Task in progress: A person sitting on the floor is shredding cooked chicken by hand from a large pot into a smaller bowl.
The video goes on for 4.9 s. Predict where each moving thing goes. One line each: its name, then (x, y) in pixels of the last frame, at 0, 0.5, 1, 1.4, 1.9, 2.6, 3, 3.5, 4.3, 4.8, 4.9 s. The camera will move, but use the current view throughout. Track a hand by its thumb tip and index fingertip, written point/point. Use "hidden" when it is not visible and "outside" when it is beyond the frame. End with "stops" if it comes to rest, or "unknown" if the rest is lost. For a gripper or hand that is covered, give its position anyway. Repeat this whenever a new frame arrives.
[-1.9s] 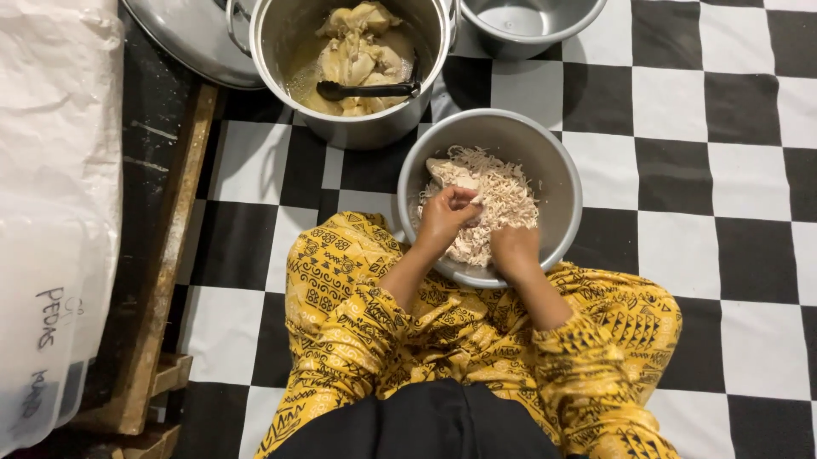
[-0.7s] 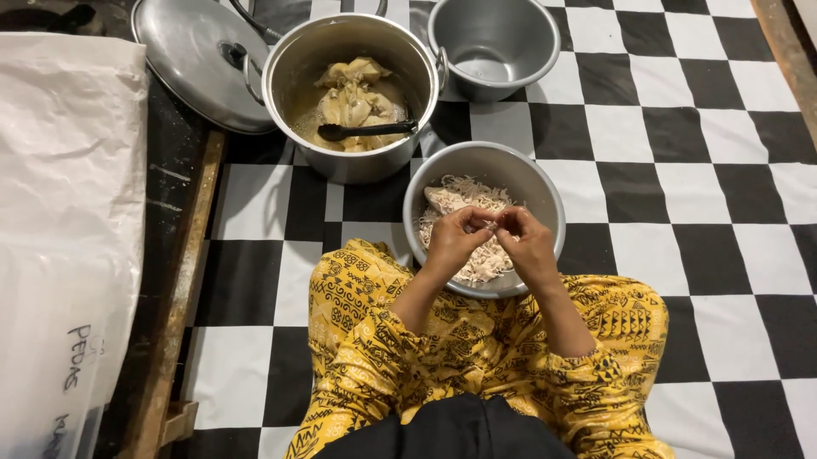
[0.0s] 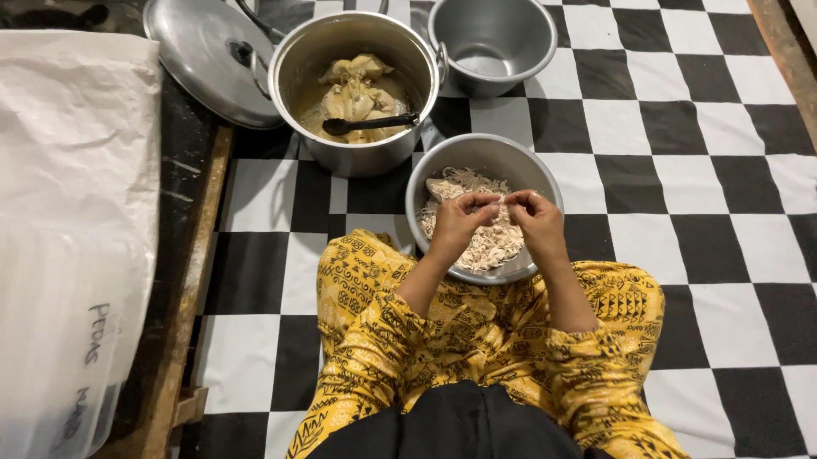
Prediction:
small chicken piece: (500, 203) (521, 215) (552, 223) (539, 212) (525, 196) (496, 205) hidden hidden hidden hidden hidden
left hand: (497, 210)/(496, 198) (516, 218)/(519, 203) (550, 221)/(553, 203) (532, 212)/(525, 185) (522, 197)/(512, 166) (507, 215)/(504, 196) (483, 269)/(485, 264) (486, 211)/(478, 204) (508, 217)/(503, 204) (507, 213)/(502, 198) (508, 208)/(502, 194)
right hand: (510, 211)/(507, 205) (528, 222)/(521, 214) (561, 229)/(560, 216) (559, 208)/(550, 201) (528, 202)/(531, 189) (525, 201)/(524, 198) (513, 210)/(511, 208) (511, 223)/(511, 209) (508, 214)/(516, 199) (507, 213)/(509, 206) (519, 208)/(518, 200)

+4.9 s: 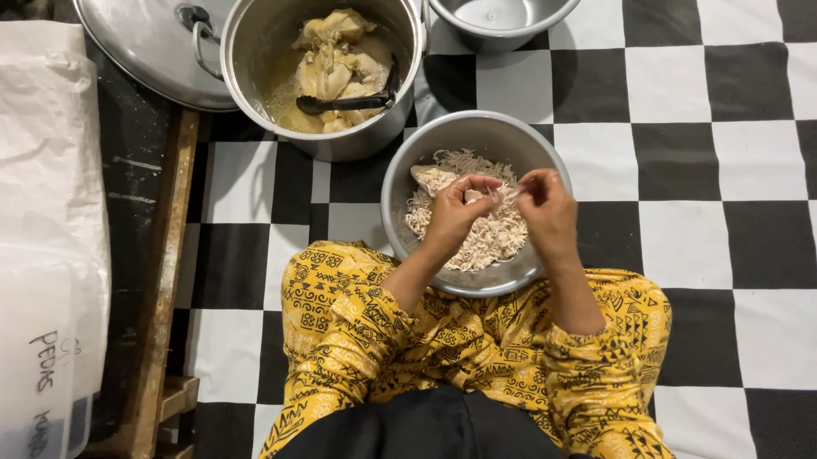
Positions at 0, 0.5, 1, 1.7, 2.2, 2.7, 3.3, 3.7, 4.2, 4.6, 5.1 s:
left hand: (503, 200)/(499, 181) (498, 199)/(493, 176) (496, 198)/(491, 171) (485, 210)/(496, 162) (492, 207)/(490, 171) (492, 201)/(487, 169) (496, 208)/(493, 172) stops
right hand: (522, 196)/(521, 185) (519, 201)/(514, 195) (503, 203)/(504, 193) (487, 208)/(488, 192) (506, 198)/(514, 183) (517, 199)/(521, 182) (509, 205)/(511, 197) (507, 205)/(508, 197) (516, 200)/(517, 190) (504, 207)/(518, 186) (517, 203)/(517, 191)

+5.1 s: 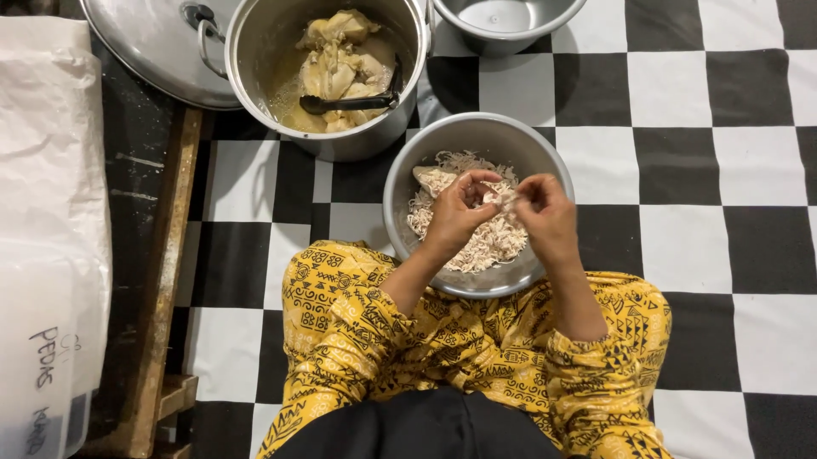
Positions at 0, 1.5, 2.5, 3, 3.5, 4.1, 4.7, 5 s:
small chicken piece: hidden hidden (494, 206) (499, 204) (514, 206) (501, 191) stops
left hand: (499, 207)/(497, 178) (476, 213)/(481, 197) (489, 214)/(488, 209) (498, 215)/(490, 212) (474, 201)/(484, 169) (491, 193)/(490, 184) (496, 197)/(489, 175) (500, 200)/(493, 176)
right hand: (519, 205)/(519, 192) (505, 227)/(517, 227) (498, 214)/(497, 212) (509, 204)/(505, 199) (508, 217)/(507, 215) (512, 194)/(514, 185) (504, 198)/(515, 184) (502, 204)/(513, 185)

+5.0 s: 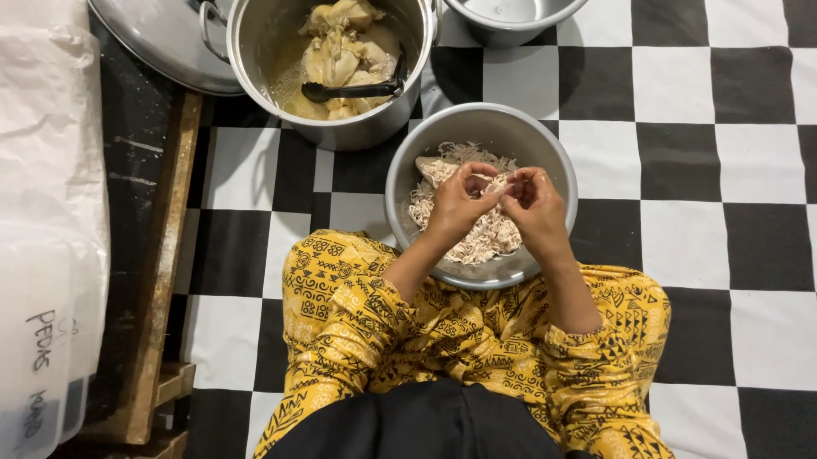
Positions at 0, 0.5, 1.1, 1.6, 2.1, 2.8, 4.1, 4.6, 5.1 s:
left hand: (502, 195)/(495, 171) (498, 193)/(499, 174) (500, 199)/(502, 179) (494, 192)/(492, 157) (457, 217)/(457, 216) (492, 200)/(493, 182) (468, 212)/(475, 210) (449, 212)/(445, 220) (438, 171)/(436, 173)
right hand: (503, 199)/(515, 181) (504, 194)/(507, 191) (515, 193)/(513, 187) (499, 197)/(502, 188) (515, 200)/(509, 194) (516, 194)/(504, 186) (513, 213)/(509, 211) (507, 204)/(501, 193) (482, 180)/(484, 171)

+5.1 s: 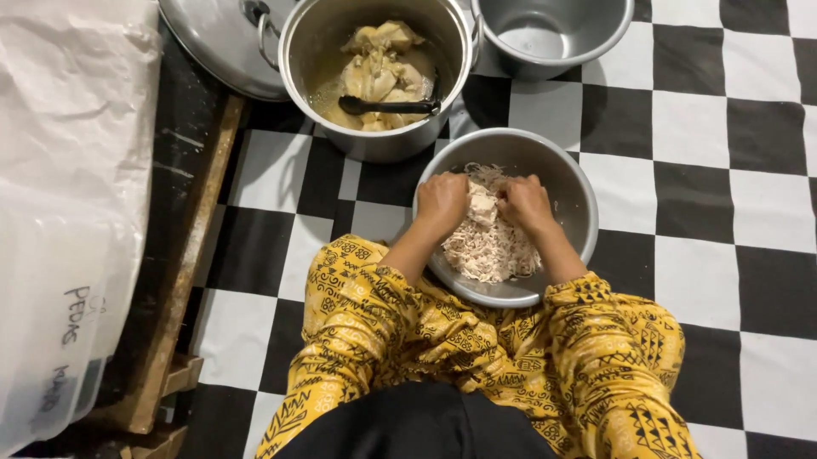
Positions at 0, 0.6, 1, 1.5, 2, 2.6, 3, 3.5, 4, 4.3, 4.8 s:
small chicken piece: (483, 201) (499, 192) (510, 195) (510, 204) (511, 201) (509, 200) (508, 200) (512, 199) (513, 200) (517, 200) hidden
left hand: (462, 192)/(460, 194) (496, 202)/(495, 193) (503, 204)/(503, 193) (506, 203)/(506, 192) (508, 207)/(506, 172) (501, 210)/(506, 172) (503, 209)/(508, 171) (502, 211)/(511, 174) (511, 208)/(498, 165) (511, 204)/(496, 161) (508, 199)/(504, 161)
right hand: (500, 205)/(502, 196) (502, 197)/(504, 181) (510, 198)/(523, 180) (510, 217)/(518, 198) (519, 208)/(524, 198) (515, 215)/(518, 203) (510, 219)/(512, 202) (525, 208)/(524, 198) (515, 214)/(523, 200) (518, 213)/(526, 203) (535, 200)/(535, 192)

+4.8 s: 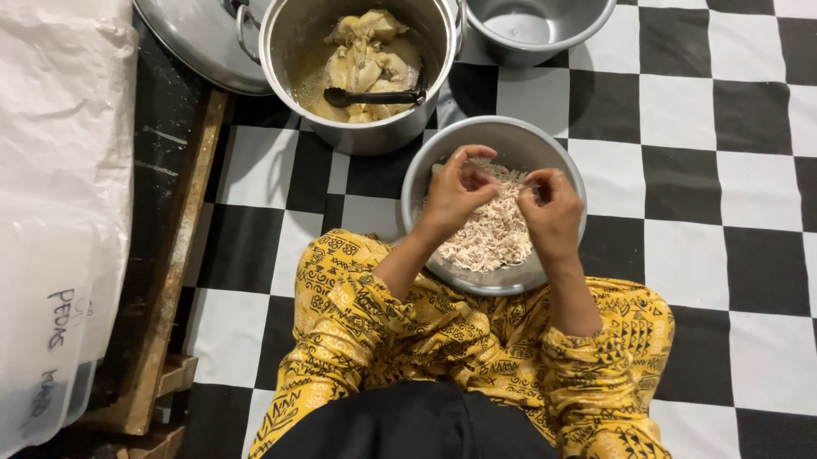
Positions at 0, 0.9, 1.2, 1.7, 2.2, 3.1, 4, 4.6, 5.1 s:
large cooked chicken chunk: (438, 170) (484, 169) (481, 166) (499, 242) (509, 236) stops
torn strip of chicken meat: hidden hidden hidden (463, 166) (459, 157) (481, 194) (531, 204) (508, 198) (500, 198)
left hand: (498, 191)/(493, 153) (492, 187)/(481, 146) (490, 183)/(471, 153) (460, 186)/(463, 152) (455, 176)/(454, 153) (487, 209)/(490, 181) (494, 203)/(496, 155) (503, 194)/(502, 187) (509, 208)/(499, 180)
right hand: (525, 192)/(525, 184) (480, 192)/(494, 160) (487, 188)/(501, 160) (509, 246)/(512, 238) (502, 193)/(513, 189) (546, 202)/(549, 192) (530, 207)/(530, 187) (511, 206)/(523, 187) (519, 205)/(535, 176)

